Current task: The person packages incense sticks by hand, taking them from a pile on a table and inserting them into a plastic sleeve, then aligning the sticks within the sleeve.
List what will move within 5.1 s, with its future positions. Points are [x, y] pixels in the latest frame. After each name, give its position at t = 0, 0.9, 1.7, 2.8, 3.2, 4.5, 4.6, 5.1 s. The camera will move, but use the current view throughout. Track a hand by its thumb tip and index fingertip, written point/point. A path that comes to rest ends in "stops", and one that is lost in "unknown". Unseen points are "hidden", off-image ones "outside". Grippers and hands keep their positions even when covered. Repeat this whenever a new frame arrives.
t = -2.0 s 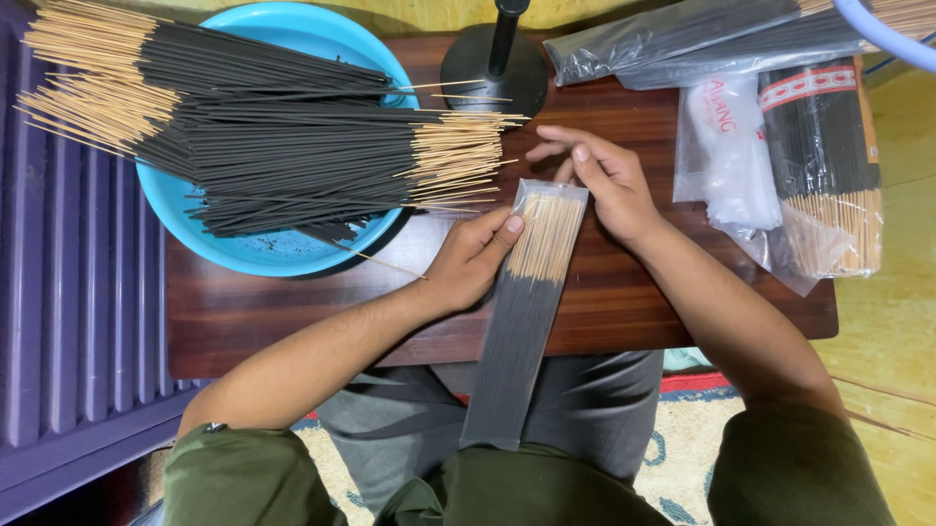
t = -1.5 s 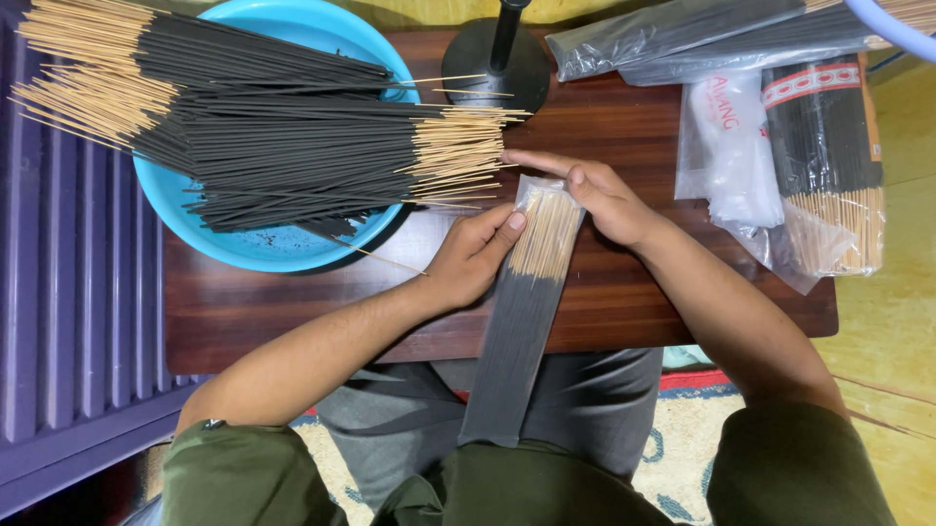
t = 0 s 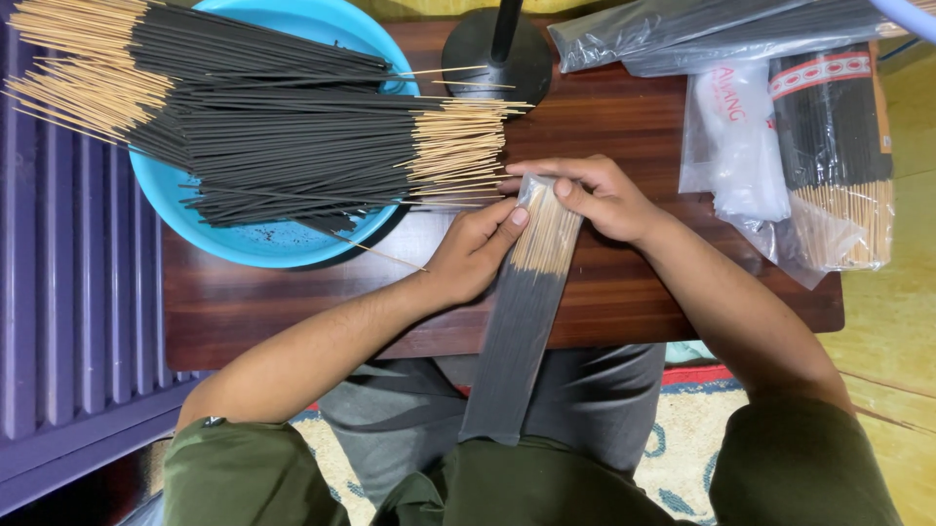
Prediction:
black incense stick with bamboo end: [351, 190] [410, 178] [396, 176] [478, 158] [525, 134] [586, 132] stops
left hand: [523, 209]/[542, 227] [520, 215]/[539, 230] [518, 216]/[544, 218] [524, 216]/[521, 240] [525, 216]/[521, 240] [523, 215]/[536, 228] stops
right hand: [550, 186]/[506, 166] [571, 149]/[580, 129] [555, 167]/[563, 153] [584, 151]/[579, 135] [628, 108]/[627, 101] [666, 77]/[660, 78] [658, 81]/[657, 79] [621, 114]/[631, 91]

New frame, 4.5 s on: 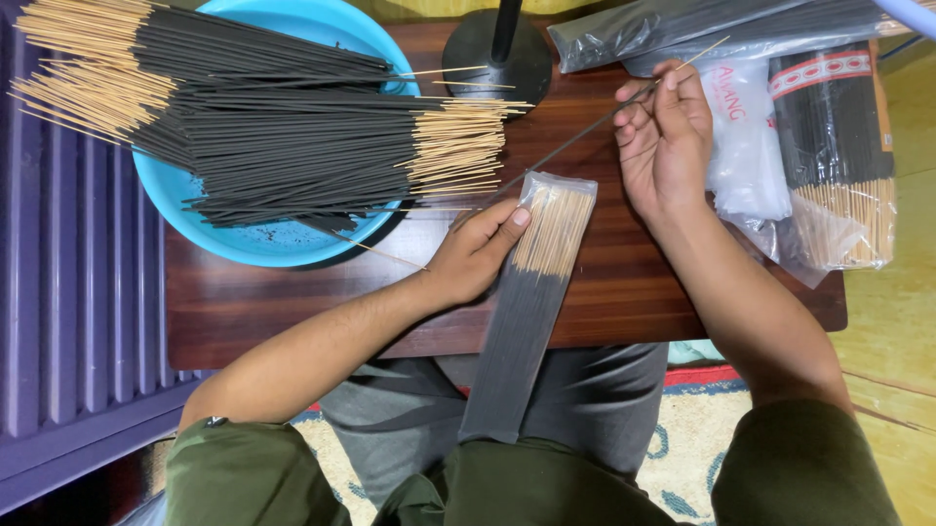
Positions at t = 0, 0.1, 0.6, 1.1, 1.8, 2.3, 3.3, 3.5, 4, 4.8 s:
black incense stick with bamboo end: [586, 131] [589, 122] [591, 128] [596, 122] [614, 118] [662, 95] stops
left hand: [523, 214]/[536, 227] [524, 215]/[530, 234] [523, 216]/[534, 232] [524, 216]/[525, 238] [525, 216]/[517, 242] [525, 216]/[529, 237] stops
right hand: [666, 76]/[660, 77] [658, 80]/[657, 78] [620, 113]/[630, 90] [637, 96]/[644, 90] [668, 81]/[660, 80] [697, 71]/[684, 75] [707, 68]/[693, 72] [709, 66]/[695, 71] [706, 68]/[691, 71] [689, 71]/[677, 74]

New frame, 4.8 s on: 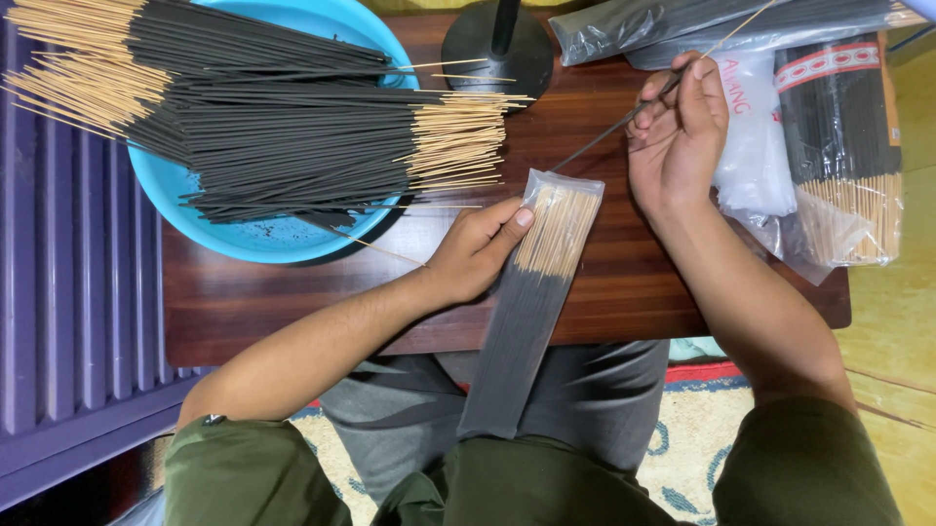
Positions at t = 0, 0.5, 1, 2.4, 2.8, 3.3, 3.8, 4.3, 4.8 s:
black incense stick with bamboo end: [668, 85] [673, 86] [668, 84] [666, 58] stops
right hand: [693, 65]/[681, 68] [697, 63]/[686, 67] [685, 65]/[676, 69] [567, 146]/[571, 139] [563, 154]/[569, 145] [566, 148]/[572, 139] [568, 146]/[574, 141] [569, 148]/[575, 140] [563, 153]/[569, 146]

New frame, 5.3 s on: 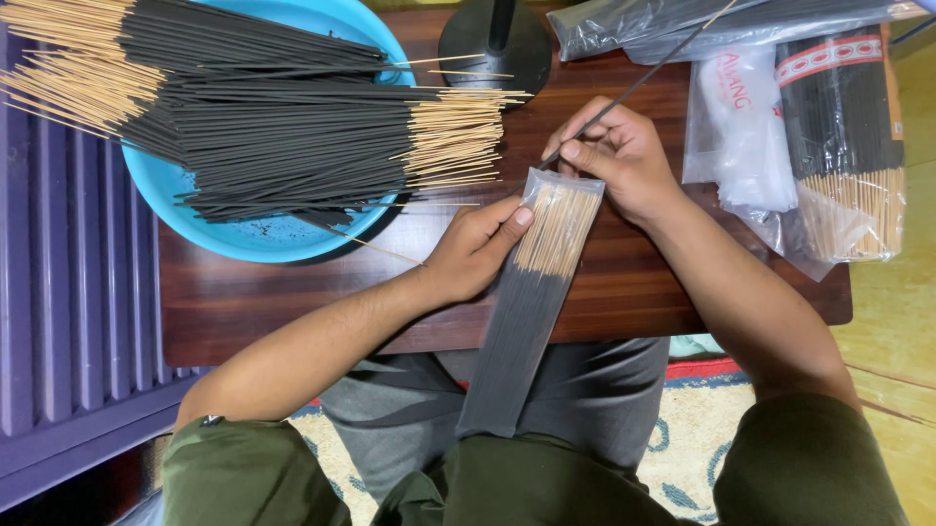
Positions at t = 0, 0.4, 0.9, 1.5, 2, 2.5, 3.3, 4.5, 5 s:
black incense stick with bamboo end: [673, 53] [671, 53] [672, 52] [673, 53] [680, 56] [658, 83] [692, 71] [681, 81] [668, 78]
left hand: [526, 214]/[522, 237] [527, 213]/[525, 236] [526, 213]/[523, 237] [525, 213]/[527, 235] [527, 213]/[526, 236] [527, 215]/[527, 238] [540, 238]/[525, 239] stops
right hand: [562, 147]/[569, 140] [562, 148]/[571, 142] [561, 150]/[569, 145] [559, 151]/[568, 145] [562, 152]/[571, 144] [587, 120]/[598, 116] [652, 101]/[651, 89] [638, 123]/[639, 100] [613, 143]/[608, 115]

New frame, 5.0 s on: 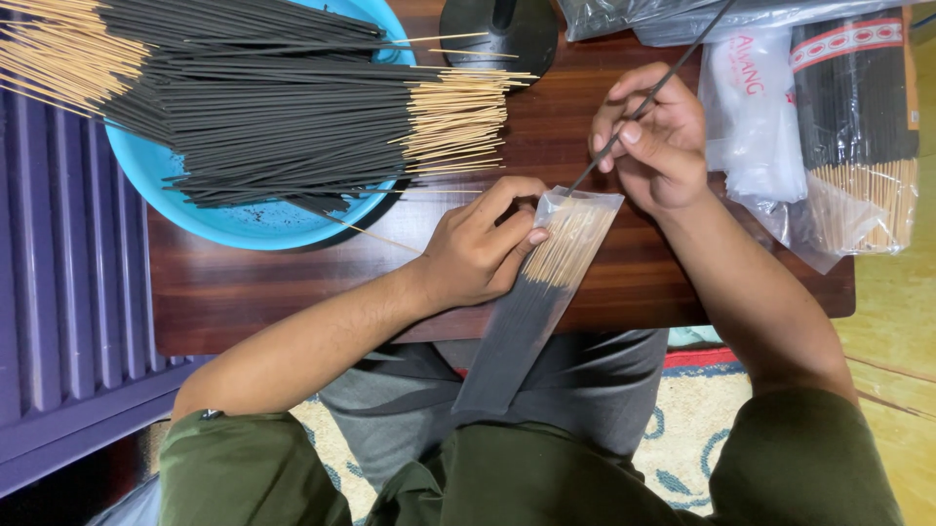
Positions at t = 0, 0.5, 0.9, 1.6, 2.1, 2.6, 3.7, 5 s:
black incense stick with bamboo end: [683, 60] [681, 65] [659, 69] [627, 96] [629, 98] [628, 117] [570, 186] hidden
left hand: [541, 225]/[526, 228] [536, 231]/[517, 245] [538, 229]/[518, 245] [540, 230]/[519, 243] [542, 233]/[531, 241] [538, 232]/[527, 246] [537, 227]/[520, 246] [550, 247]/[530, 266]
right hand: [622, 129]/[618, 99] [628, 125]/[625, 83] [604, 150]/[595, 101] [628, 104]/[623, 100] [628, 106]/[618, 108] [620, 132]/[614, 133] [579, 167]/[646, 31] [647, 222]/[511, 143]

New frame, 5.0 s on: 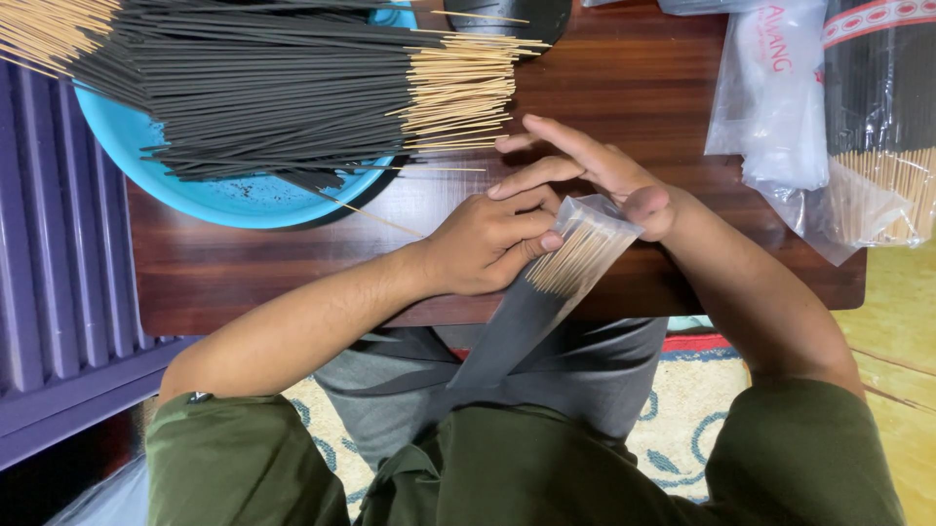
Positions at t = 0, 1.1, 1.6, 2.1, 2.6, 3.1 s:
black incense stick with bamboo end: hidden [334, 165] [341, 168] [399, 150] [413, 149] [412, 154]
left hand: [561, 233]/[538, 252] [559, 233]/[540, 254] [561, 234]/[539, 255] [558, 239]/[537, 248] [553, 238]/[539, 246] [536, 233]/[511, 244]
right hand: [669, 210]/[522, 118] [515, 166]/[498, 145] [507, 172]/[500, 162] [565, 119]/[565, 113] [576, 113]/[581, 105] [577, 113]/[581, 108]

